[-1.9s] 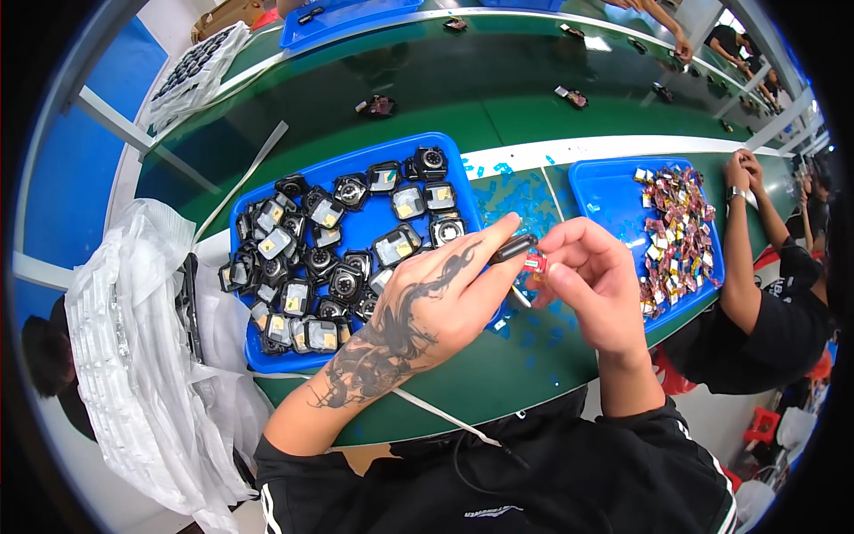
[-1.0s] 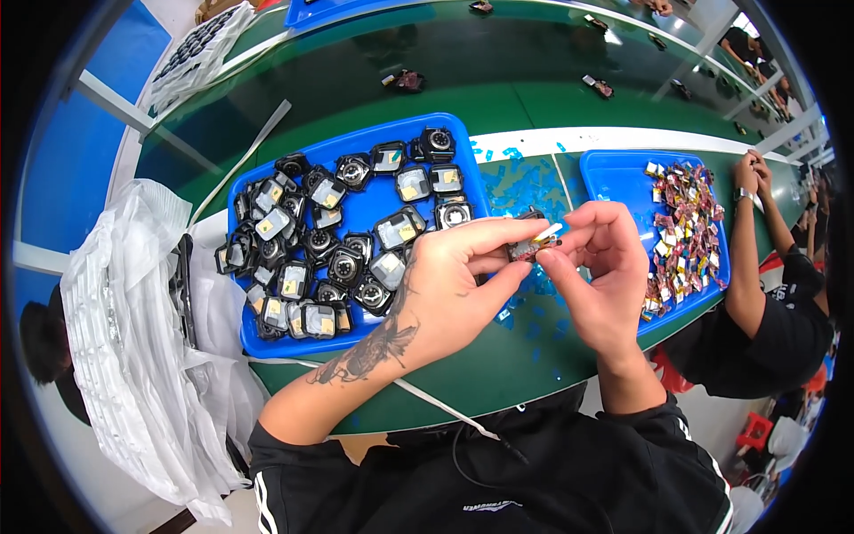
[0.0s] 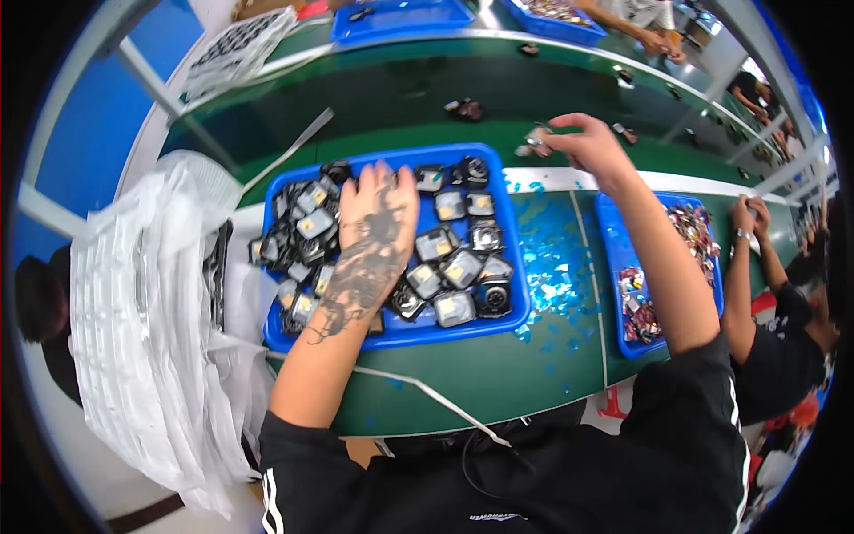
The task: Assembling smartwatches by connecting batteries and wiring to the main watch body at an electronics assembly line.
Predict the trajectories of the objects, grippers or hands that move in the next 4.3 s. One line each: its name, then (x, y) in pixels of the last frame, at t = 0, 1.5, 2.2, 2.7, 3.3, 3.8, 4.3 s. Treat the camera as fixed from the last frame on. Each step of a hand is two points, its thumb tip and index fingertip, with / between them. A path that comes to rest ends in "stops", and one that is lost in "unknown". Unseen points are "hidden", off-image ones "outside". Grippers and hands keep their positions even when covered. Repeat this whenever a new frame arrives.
black smartwatch case: (539, 140) (591, 148) stops
red circuit board with battery: (532, 144) (587, 146) stops
black smartwatch case: hidden (517, 239) (547, 258) (528, 238) (523, 226) (504, 219) (511, 221)
red circuit board with battery: hidden (632, 273) (573, 294) (554, 269) (537, 267) (533, 237) (542, 236)
red circuit board with battery: hidden hidden hidden (570, 300) (553, 284) (548, 286) (565, 254)
left hand: (403, 210)/(411, 172) (523, 250)/(538, 219) (557, 305)/(562, 292) (554, 277)/(560, 274) (529, 249)/(543, 247) (538, 254)/(540, 244) (544, 254)/(548, 250)
right hand: (550, 145)/(554, 132) (649, 274)/(647, 271) (587, 276)/(581, 284) (580, 255)/(575, 245) (537, 307)/(549, 251) (544, 308)/(563, 238) (594, 274)/(593, 253)

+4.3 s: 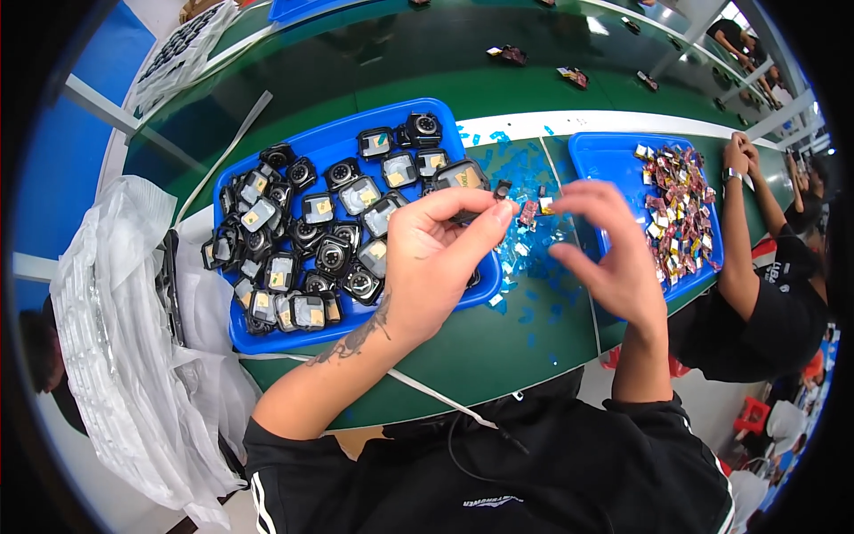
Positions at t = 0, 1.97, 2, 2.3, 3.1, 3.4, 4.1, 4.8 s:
black smartwatch case: (460, 179) (358, 196) (357, 193) (512, 87) (629, 167) (609, 192) (557, 147) (559, 186)
red circuit board with battery: (502, 192) (468, 245) (474, 242) (532, 224) (613, 216) (603, 234) (572, 209) (587, 214)
left hand: (506, 214)/(511, 209) (508, 210)/(523, 196) (509, 210)/(523, 193) (520, 235)/(524, 187) (521, 244)/(532, 199) (513, 222)/(525, 189) (498, 234)/(527, 208) (512, 254)/(522, 221)
right hand: (574, 230)/(571, 205) (542, 234)/(535, 208) (541, 233)/(534, 207) (537, 226)/(538, 210) (537, 235)/(556, 230) (547, 219)/(574, 210) (551, 239)/(554, 230) (537, 241)/(553, 205)

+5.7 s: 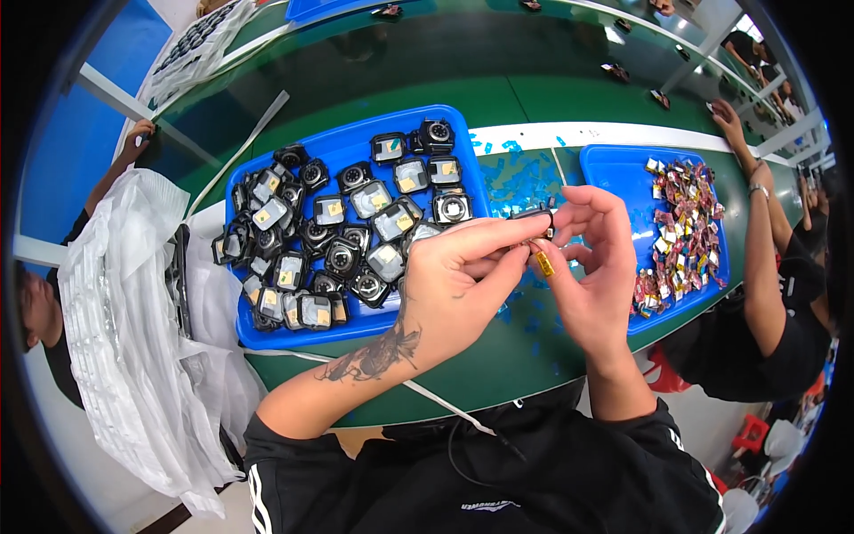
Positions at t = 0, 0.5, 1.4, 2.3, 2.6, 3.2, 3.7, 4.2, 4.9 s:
black smartwatch case: (532, 222) (501, 70) (587, 84) stops
red circuit board with battery: (542, 251) (504, 76) (593, 81) stops
red circuit board with battery: hidden (455, 340) (559, 282) (618, 250) (627, 279) (550, 305) (594, 283) (544, 280) (549, 284)
black smartwatch case: hidden hidden hidden hidden (493, 216) (522, 225) (525, 220) (511, 241) (554, 233)
left hand: (525, 257)/(536, 217) outside/(445, 519) (377, 156)/(381, 133) (490, 246)/(513, 228) (498, 218)/(486, 196) (530, 257)/(519, 194) (514, 234)/(516, 195) (509, 237)/(511, 212) (534, 262)/(547, 211)
right hand: (538, 242)/(566, 196) (526, 80)/(532, 60) (559, 210)/(555, 202) (582, 266)/(590, 258) (591, 261)/(591, 252) (541, 297)/(545, 286) (581, 272)/(577, 263) (554, 277)/(558, 254) (560, 256)/(566, 246)

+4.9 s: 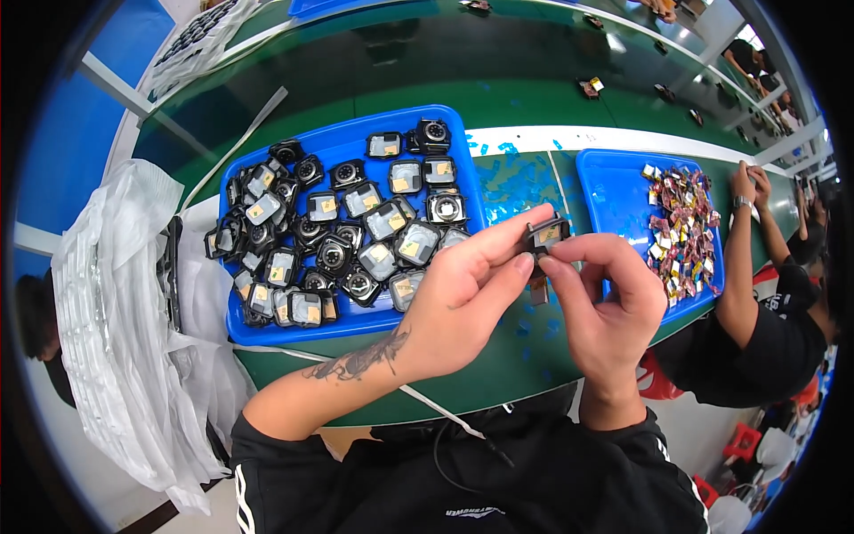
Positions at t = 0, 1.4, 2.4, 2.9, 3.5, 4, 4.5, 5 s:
red circuit board with battery: (538, 284) (511, 289) (537, 257) (533, 289) (519, 271) (514, 273) (509, 106) (518, 90)
black smartwatch case: (547, 235) (520, 234) (516, 223) (518, 256) (516, 247) (516, 247) (516, 97) (526, 90)
left hand: (526, 264)/(542, 213) (518, 266)/(525, 217) (511, 268)/(544, 234) (517, 288)/(536, 267) (521, 282)/(533, 243) (515, 272)/(531, 206) (334, 184)/(340, 152) (358, 184)/(351, 156)
right hand: (553, 259)/(559, 248) (536, 260)/(543, 250) (557, 270)/(570, 242) (571, 279)/(572, 260) (545, 270)/(574, 235) (533, 262)/(561, 215) (516, 109)/(521, 75) (570, 83)/(574, 83)

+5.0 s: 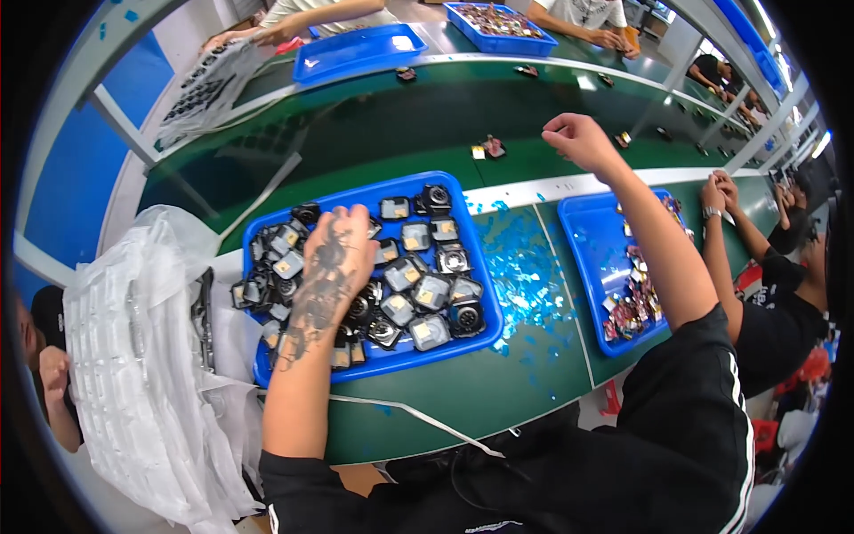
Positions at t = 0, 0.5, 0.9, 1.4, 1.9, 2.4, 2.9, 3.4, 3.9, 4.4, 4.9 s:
black smartwatch case: hidden (414, 221) (459, 248) (475, 250) (518, 293) (494, 290) (496, 276) (508, 277) (490, 276) (498, 285) (487, 272)
red circuit board with battery: hidden hidden hidden hidden hidden (637, 260) (606, 295) (541, 303) (532, 300) (545, 312) (534, 295)
left hand: (368, 244)/(360, 218) (409, 231)/(405, 221) (450, 259)/(474, 245) (472, 277)/(493, 243) (516, 309)/(513, 265) (501, 292)/(501, 277) (527, 305)/(533, 287) (535, 302)/(541, 294) (525, 312)/(521, 303) (530, 321)/(528, 309) (521, 309)/(520, 299)
right hand: (546, 139)/(549, 137) (566, 169)/(567, 167) (473, 178)/(445, 204) (533, 196)/(516, 197) (539, 286)/(532, 271) (642, 262)/(648, 254) (592, 303)/(597, 292) (539, 319)/(555, 294) (548, 290)/(545, 279) (545, 285)/(547, 302) (543, 292)/(537, 293)

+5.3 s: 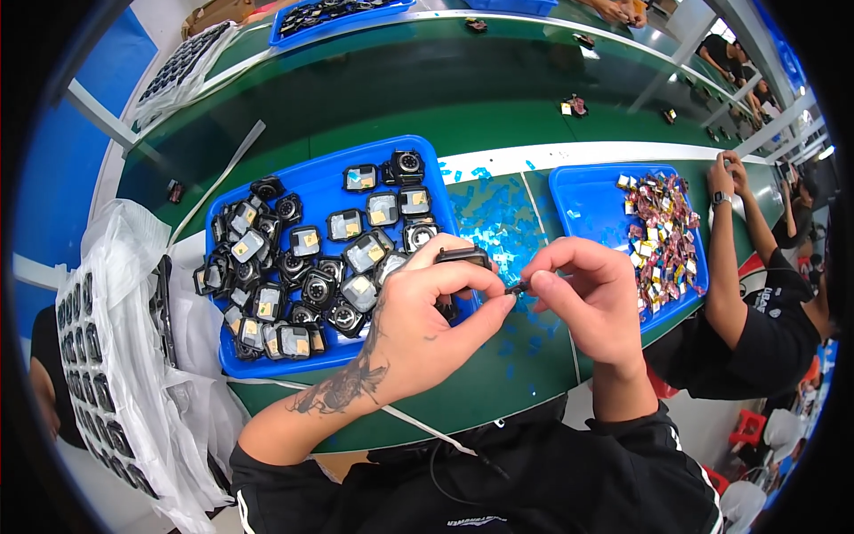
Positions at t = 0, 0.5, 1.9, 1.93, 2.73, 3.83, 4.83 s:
black smartwatch case: (463, 258) (471, 258) (457, 259) (448, 256) (459, 221) (494, 237) (489, 250)
red circuit board with battery: (515, 288) (524, 296) (513, 289) (502, 284) (538, 254) (502, 289) (510, 301)
left hand: (502, 304)/(497, 294) (500, 309)/(501, 294) (501, 301)/(501, 288) (497, 294)/(495, 283) (460, 251)/(452, 178) (473, 277)/(484, 204) (480, 287)/(511, 253)
right hand: (535, 276)/(528, 276) (528, 291)/(523, 292) (535, 247)/(542, 248) (537, 246)/(547, 247) (546, 260)/(536, 236) (497, 255)/(501, 250) (522, 290)/(528, 265)

